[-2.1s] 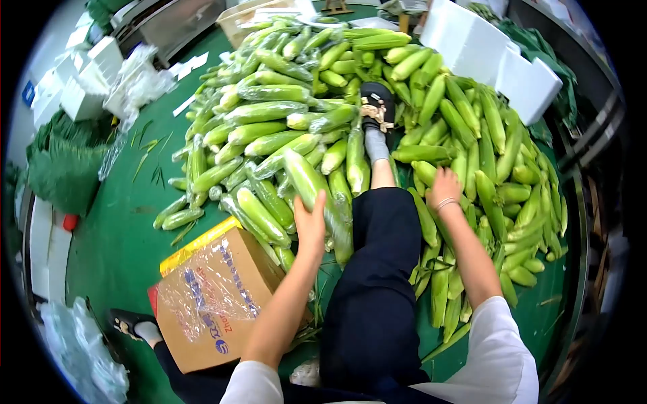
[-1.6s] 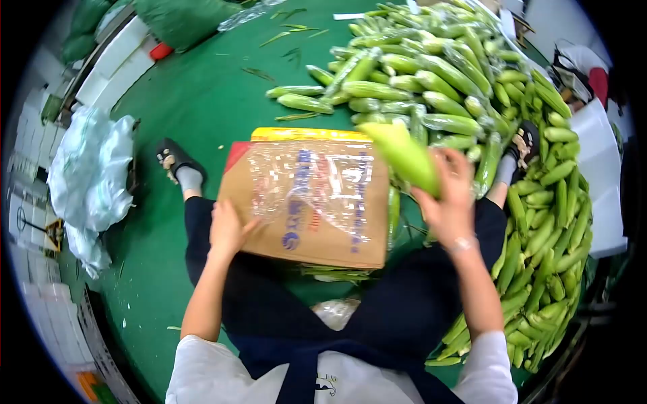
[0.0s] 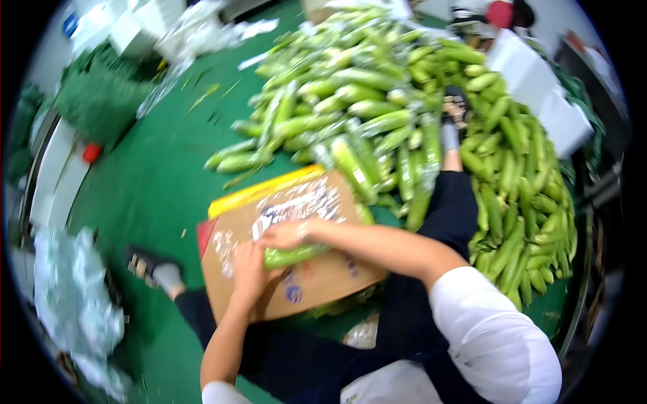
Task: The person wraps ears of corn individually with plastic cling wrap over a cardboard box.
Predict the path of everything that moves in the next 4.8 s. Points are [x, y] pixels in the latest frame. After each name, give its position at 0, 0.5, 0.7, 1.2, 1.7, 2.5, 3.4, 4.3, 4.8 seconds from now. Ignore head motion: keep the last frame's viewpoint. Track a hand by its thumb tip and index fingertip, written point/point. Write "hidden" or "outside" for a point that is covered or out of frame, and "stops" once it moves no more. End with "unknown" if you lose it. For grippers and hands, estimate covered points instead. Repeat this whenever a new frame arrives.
ear of corn: [291, 254] [347, 311] [409, 345] [445, 312] [446, 197] hidden hidden hidden hidden
ear of corn: hidden hidden hidden hidden hidden [278, 232] [308, 265] [305, 271] [365, 313]
clear plastic cling wrap: [283, 217] [295, 237] [299, 233] [296, 239] [296, 239] [291, 250] [290, 240] [292, 227] [280, 230]
left hand: [286, 270]/[267, 242] [339, 306]/[342, 304] [367, 333]/[375, 334] [427, 315]/[424, 313] [458, 194]/[439, 184] [280, 303]/[261, 310] [295, 303]/[275, 279] [313, 293]/[287, 277] [397, 337]/[379, 325]
right hand: [262, 246]/[263, 246] [295, 293]/[291, 284] [314, 300]/[301, 285] [470, 273]/[463, 282] [466, 194]/[464, 193] [320, 255]/[311, 222] [373, 238]/[371, 235] [285, 277]/[280, 267] [423, 272]/[419, 279]

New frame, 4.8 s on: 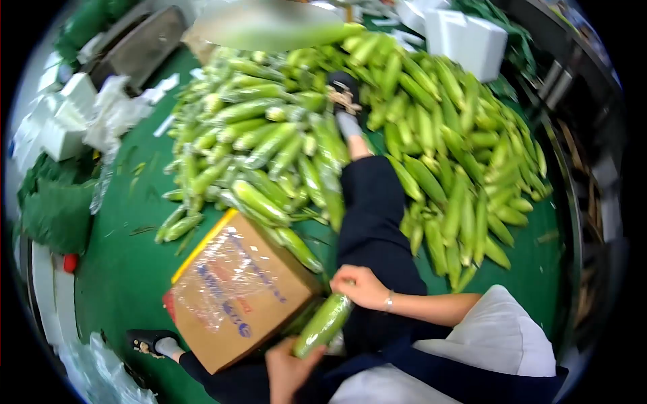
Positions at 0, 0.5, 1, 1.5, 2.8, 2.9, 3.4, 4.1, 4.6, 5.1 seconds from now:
ear of corn: [323, 324] [314, 214] [302, 79] [302, 79] [302, 79] [302, 79] [302, 79] [302, 79] [302, 79] hidden
ear of corn: hidden hidden [426, 177] [206, 294] [263, 322] [256, 321] [248, 305] [310, 315] [342, 190] [330, 143]
clear plastic cling wrap: [217, 278] [217, 278] [223, 270] [195, 306] [218, 294] [212, 289] [216, 271] [222, 273] stops
left hand: [325, 349]/[307, 342] [323, 189]/[335, 194] [211, 270]/[202, 265] [223, 339]/[202, 346] [243, 343]/[224, 329] [241, 344]/[223, 325] [239, 320]/[217, 311] [311, 311]/[294, 299] [317, 133]/[339, 144] [230, 248]/[226, 244]
right hand: [334, 282]/[337, 288] [394, 201]/[400, 181] [428, 194]/[435, 178] [211, 312]/[184, 298] [256, 321]/[250, 308] [249, 326]/[240, 302] [220, 305]/[216, 295] [335, 275]/[331, 283] [386, 184]/[381, 182] [408, 183]/[398, 182]

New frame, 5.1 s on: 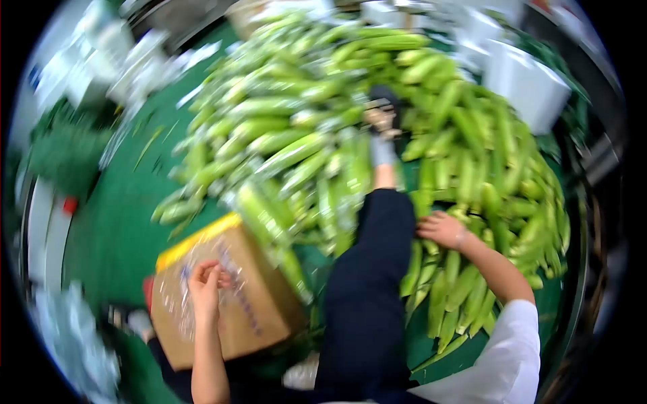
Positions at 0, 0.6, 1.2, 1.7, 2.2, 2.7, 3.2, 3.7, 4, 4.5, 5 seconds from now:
ear of corn: [357, 170] [356, 113] stops
ear of corn: hidden [164, 293] [177, 294] [200, 323] [206, 352] [206, 312] [293, 381] [318, 310] [313, 123] hidden hidden
ear of corn: hidden hidden hidden hidden hidden hidden hidden hidden [411, 262] [426, 244] [166, 290]
clear plastic cling wrap: [202, 283] [195, 292] [179, 279] [192, 296] [193, 305] [188, 282] [198, 283] [198, 283] [198, 283] [198, 283] [174, 301]
left hand: [215, 266]/[213, 259] [192, 335]/[183, 337] [180, 301]/[168, 291] [199, 342]/[183, 320] [207, 360]/[192, 334] [204, 327]/[184, 309] [277, 403]/[280, 400] [329, 337]/[324, 305] [299, 130]/[291, 124] [167, 333]/[153, 330] [173, 334]/[178, 342]
right hand: [430, 237]/[421, 233] [177, 300]/[155, 285] [193, 310]/[181, 291] [215, 307]/[217, 289] [222, 352]/[218, 341] [188, 305]/[193, 298] [257, 355]/[255, 346] [317, 330]/[314, 334] [413, 258]/[406, 248] [451, 259]/[452, 229] [181, 299]/[171, 275]

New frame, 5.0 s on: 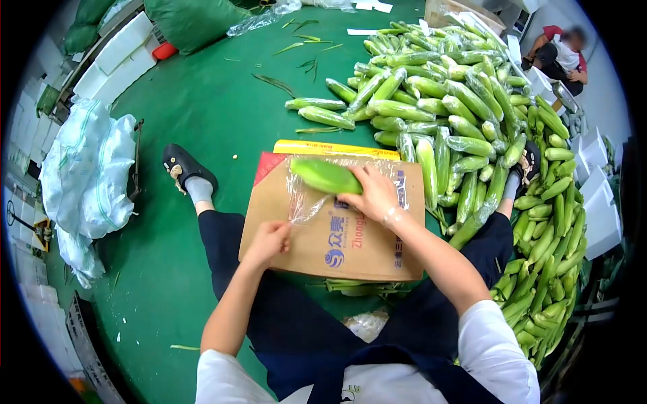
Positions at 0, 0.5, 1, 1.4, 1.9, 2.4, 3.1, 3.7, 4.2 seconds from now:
ear of corn: [331, 177] [355, 180] [354, 240] [340, 213] [362, 290] [424, 342] [523, 132] [527, 132] [530, 132]
ear of corn: hidden hidden hidden hidden hidden [510, 294] [495, 293] [546, 266] [330, 182]
clear plastic cling wrap: [318, 192] [343, 170] [354, 202] [332, 183] [356, 189] [373, 194] [373, 194] [373, 194] [313, 189]
left hand: [287, 225]/[286, 236] [344, 203]/[333, 168] [331, 261]/[329, 225] [324, 229]/[315, 197] [349, 282]/[355, 309] [409, 340]/[410, 331] [520, 132]/[505, 123] [308, 238]/[296, 227] [293, 211]/[281, 218]
right hand: [344, 195]/[352, 167] [373, 200]/[382, 183] [394, 199]/[394, 198] [343, 184]/[350, 171] [331, 241]/[324, 213] [435, 326]/[426, 328] [493, 299]/[495, 288] [535, 289]/[540, 278] [334, 199]/[339, 172]

